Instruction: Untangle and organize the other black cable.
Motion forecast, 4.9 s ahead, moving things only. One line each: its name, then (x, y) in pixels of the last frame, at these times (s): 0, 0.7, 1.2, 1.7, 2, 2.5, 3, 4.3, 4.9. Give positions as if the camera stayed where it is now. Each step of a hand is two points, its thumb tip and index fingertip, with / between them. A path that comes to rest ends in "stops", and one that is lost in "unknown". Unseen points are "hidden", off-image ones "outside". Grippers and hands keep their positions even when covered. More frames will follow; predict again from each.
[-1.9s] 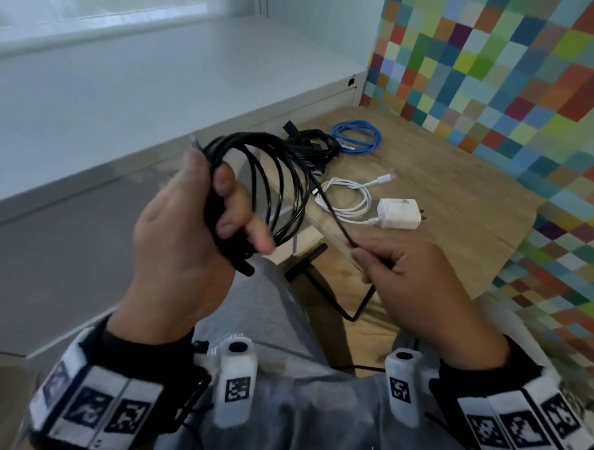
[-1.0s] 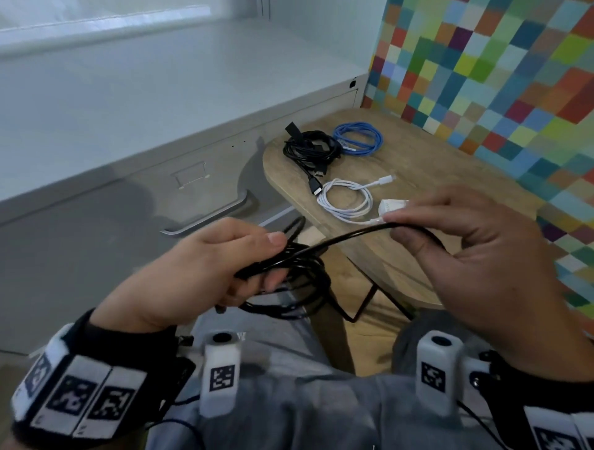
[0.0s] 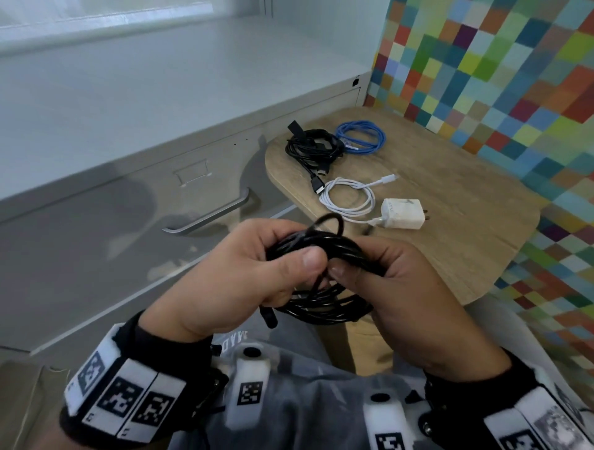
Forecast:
glossy black cable with barrel plug: (320, 276) (301, 231) (273, 230) (309, 228) (324, 235) (317, 226) (261, 190) (343, 239) (318, 224)
left hand: (320, 248)/(315, 272) (288, 194)/(275, 235) (224, 155)/(231, 220) (245, 168)/(265, 224) (271, 183)/(283, 234) (262, 183)/(278, 233) (191, 153)/(215, 206) (291, 200)/(300, 257) (259, 190)/(261, 243)
right hand: (333, 267)/(319, 268) (350, 238)/(365, 243) (399, 233)/(386, 222) (366, 233)/(325, 226) (347, 243)/(326, 240) (331, 248)/(341, 209) (365, 234)/(371, 242) (347, 228)/(339, 220) (334, 244)/(354, 228)

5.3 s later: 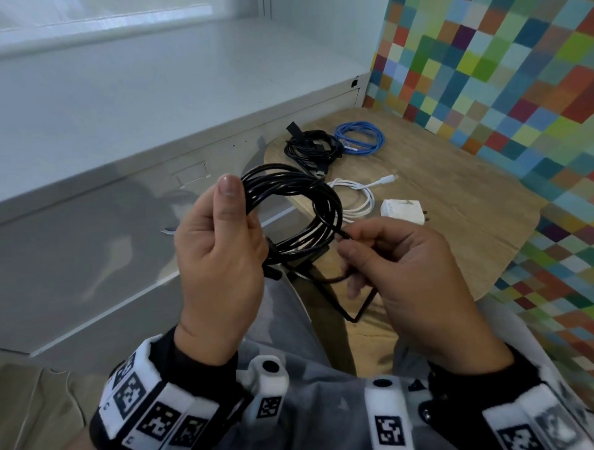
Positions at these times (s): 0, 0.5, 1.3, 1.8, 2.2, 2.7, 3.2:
glossy black cable with barrel plug: (290, 215) (287, 211) (318, 221) (333, 216) (326, 200) (382, 195) (464, 181)
left hand: (231, 173)/(237, 231) (196, 165)/(238, 220) (257, 186)/(282, 227) (274, 193)/(298, 230) (269, 191)/(301, 227) (353, 217)/(361, 199) (446, 199)/(451, 181)
right hand: (342, 246)/(339, 244) (346, 246)/(341, 232) (358, 228)/(345, 210) (315, 271)/(387, 177) (314, 265)/(347, 201) (392, 229)/(424, 165) (471, 200)/(477, 165)

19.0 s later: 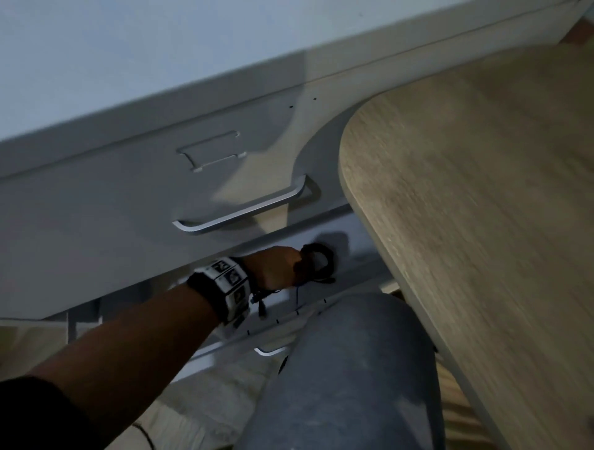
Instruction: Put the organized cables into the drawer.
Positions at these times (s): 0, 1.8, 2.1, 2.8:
gray metal drawer with handle: (274, 332) (267, 262) (266, 261) (260, 275)

